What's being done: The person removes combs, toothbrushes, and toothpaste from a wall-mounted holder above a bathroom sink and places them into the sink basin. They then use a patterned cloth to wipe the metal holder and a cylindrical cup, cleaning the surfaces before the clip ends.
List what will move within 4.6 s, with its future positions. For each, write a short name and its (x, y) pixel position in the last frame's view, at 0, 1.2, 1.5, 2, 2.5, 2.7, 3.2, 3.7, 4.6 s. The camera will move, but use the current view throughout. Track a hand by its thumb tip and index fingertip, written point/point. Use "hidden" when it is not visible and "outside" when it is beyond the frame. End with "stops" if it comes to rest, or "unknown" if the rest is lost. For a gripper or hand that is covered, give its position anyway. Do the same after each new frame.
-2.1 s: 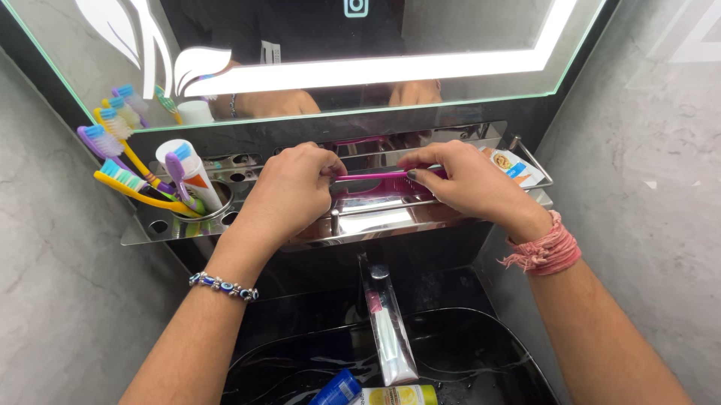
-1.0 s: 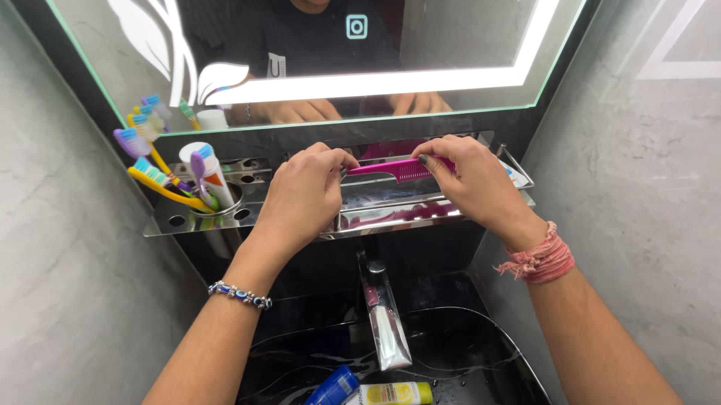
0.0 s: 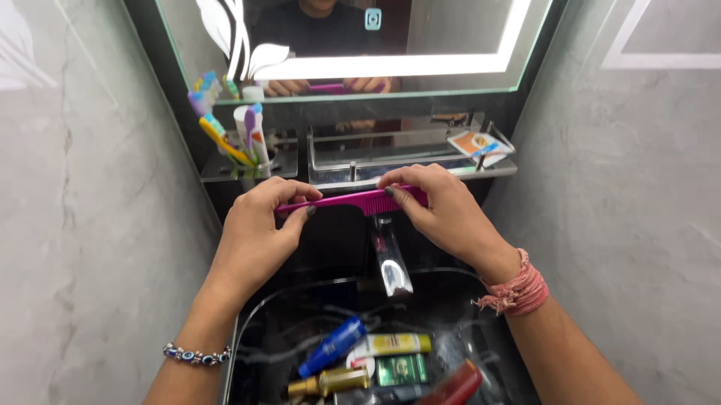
pink tail comb: (360, 200) (323, 389) outside outside (419, 384) (425, 374) (425, 376) (420, 391) (429, 394)
left hand: (309, 209)/(315, 195) (262, 401)/(269, 388) outside outside (373, 404)/(378, 391) (384, 395)/(390, 383) outside/(395, 393) outside/(398, 401) outside/(390, 391)
right hand: (391, 194)/(385, 185) outside/(356, 377) outside/(369, 398) outside/(414, 393) (461, 381)/(469, 349) (464, 372)/(484, 346) (456, 361)/(452, 345) (453, 369)/(456, 349) (450, 377)/(444, 357)

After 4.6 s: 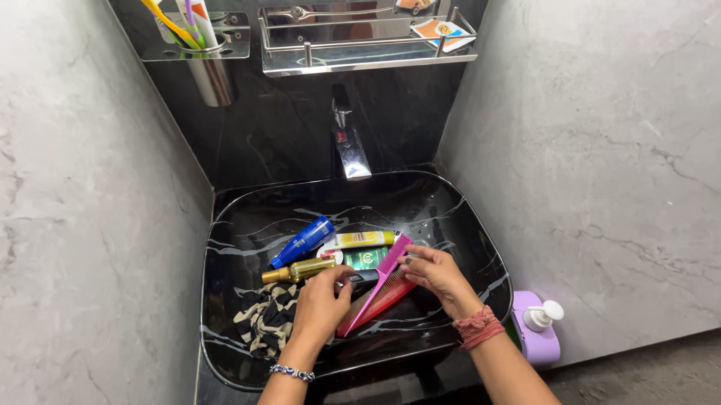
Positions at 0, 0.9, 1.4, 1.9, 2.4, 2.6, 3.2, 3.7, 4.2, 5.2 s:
orange and white sachet: (443, 35) (443, 35) (443, 35) (443, 35) (443, 35) (443, 35) (434, 25) (430, 27) (394, 40) (317, 95)
left hand: (349, 285)/(352, 270) (355, 280)/(353, 261) (364, 243)/(352, 220) (366, 187)/(358, 164) (373, 129)/(370, 105) (380, 93)/(374, 67) (366, 49)/(356, 26) (364, 49)/(354, 27) (354, 51)/(346, 24) (287, 103)/(304, 102)
right hand: (409, 261)/(405, 248) (393, 268)/(388, 253) (367, 247)/(357, 236) (365, 191)/(350, 177) (385, 132)/(373, 118) (398, 86)/(391, 70) (426, 29)/(443, 20) (432, 30)/(446, 33) (401, 24)/(397, 22) (314, 120)/(304, 105)

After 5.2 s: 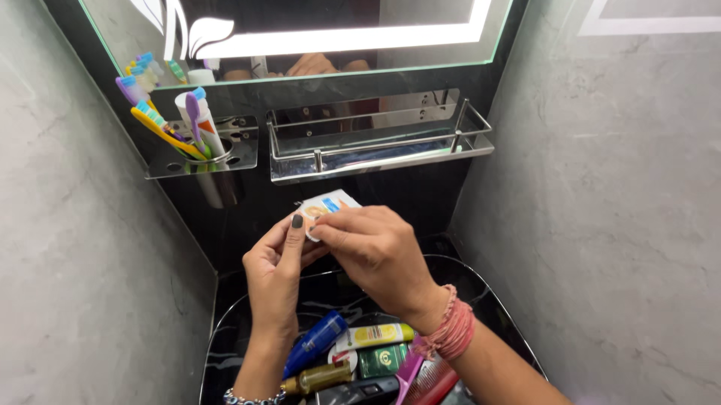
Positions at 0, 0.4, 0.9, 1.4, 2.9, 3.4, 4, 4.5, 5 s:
orange and white sachet: (328, 211) (350, 263) (396, 285) (420, 320) (406, 299) (399, 299) (385, 308) stops
left hand: (297, 220)/(314, 211) (320, 267)/(327, 254) (368, 279)/(377, 266) (400, 314)/(405, 300) (365, 319)/(362, 296) (352, 313)/(348, 292) (295, 281)/(291, 259) (221, 211)/(208, 190) (193, 172)/(177, 150)
right hand: (326, 244)/(316, 231) (333, 308)/(333, 288) (397, 301)/(396, 283) (436, 312)/(430, 300) (428, 301)/(424, 285) (400, 313)/(394, 300) (326, 333)/(317, 313) (256, 226)/(246, 204) (223, 189)/(212, 168)

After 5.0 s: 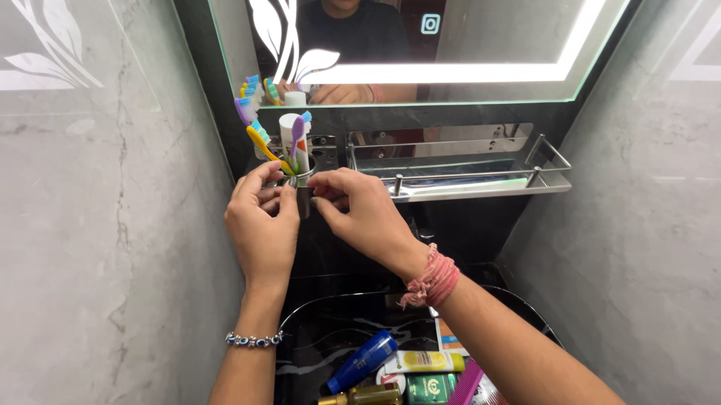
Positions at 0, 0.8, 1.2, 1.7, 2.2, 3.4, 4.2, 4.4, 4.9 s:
purple and green toothbrush: (294, 155) (295, 135) (319, 130) (345, 139) (364, 154) (414, 279) (415, 314) (412, 323) (407, 332)
left hand: (290, 183)/(278, 161) (292, 163)/(286, 144) (305, 167)/(301, 143) (313, 173)/(308, 149) (308, 187)/(302, 169) (343, 298)/(340, 283) (342, 316)/(339, 300) (339, 317)/(335, 300) (338, 319)/(332, 300)
right hand: (318, 201)/(308, 180) (296, 145)/(292, 137) (321, 129)/(319, 123) (361, 132)/(355, 128) (384, 147)/(374, 144) (438, 266)/(427, 262) (429, 315)/(429, 300) (423, 328)/(425, 312) (422, 337)/(422, 322)

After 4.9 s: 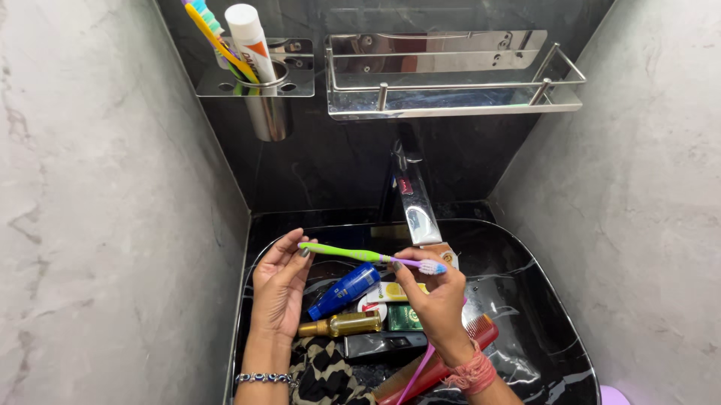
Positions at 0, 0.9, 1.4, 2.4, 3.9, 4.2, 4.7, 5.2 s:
purple and green toothbrush: (373, 256) (392, 254) (384, 258) (363, 263) stops
yellow toothbrush with teal bristles: (228, 55) (228, 55) (228, 55) (228, 55) (228, 55) (228, 55) (228, 55) (232, 69)
left hand: (308, 251)/(302, 231) (332, 266)/(333, 247) (328, 267)/(329, 249) (319, 264)/(316, 248) (261, 185)/(259, 173) (239, 140)/(236, 126) (209, 74)/(189, 52) (210, 49)/(190, 27)
right hand: (397, 269)/(397, 254) (419, 254)/(419, 246) (422, 254)/(419, 244) (416, 255)/(413, 245) (301, 200)/(285, 181) (277, 150)/(259, 127) (257, 102)/(239, 73) (263, 105)/(242, 75)

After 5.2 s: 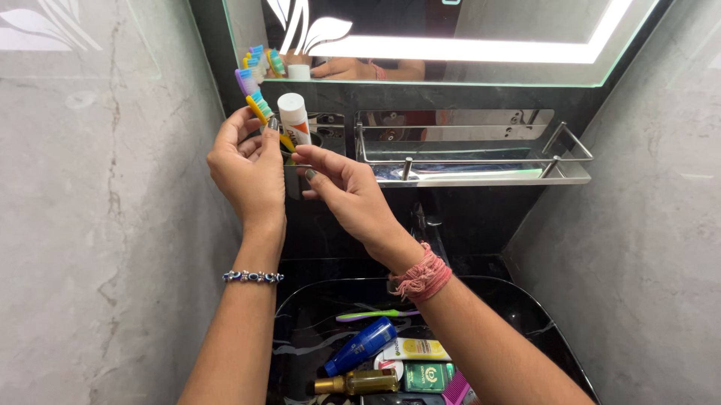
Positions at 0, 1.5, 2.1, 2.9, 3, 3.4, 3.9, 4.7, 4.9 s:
yellow toothbrush with teal bristles: (281, 136) (246, 119) (255, 183) (286, 264) (292, 273) (323, 294) (369, 307) (395, 323) (397, 324)
left hand: (271, 127)/(255, 109) (202, 105)/(202, 103) (209, 184)/(212, 180) (246, 268)/(245, 261) (253, 277)/(252, 266) (283, 295)/(288, 283) (335, 306)/(339, 292) (362, 321)/(364, 307) (366, 324)/(365, 310)
right hand: (313, 175)/(296, 149) (314, 182)/(299, 155) (307, 214)/(303, 178) (333, 288)/(328, 265) (333, 296)/(328, 273) (359, 316)/(356, 294) (401, 326)/(400, 308) (430, 332)/(425, 322) (433, 333)/(428, 322)

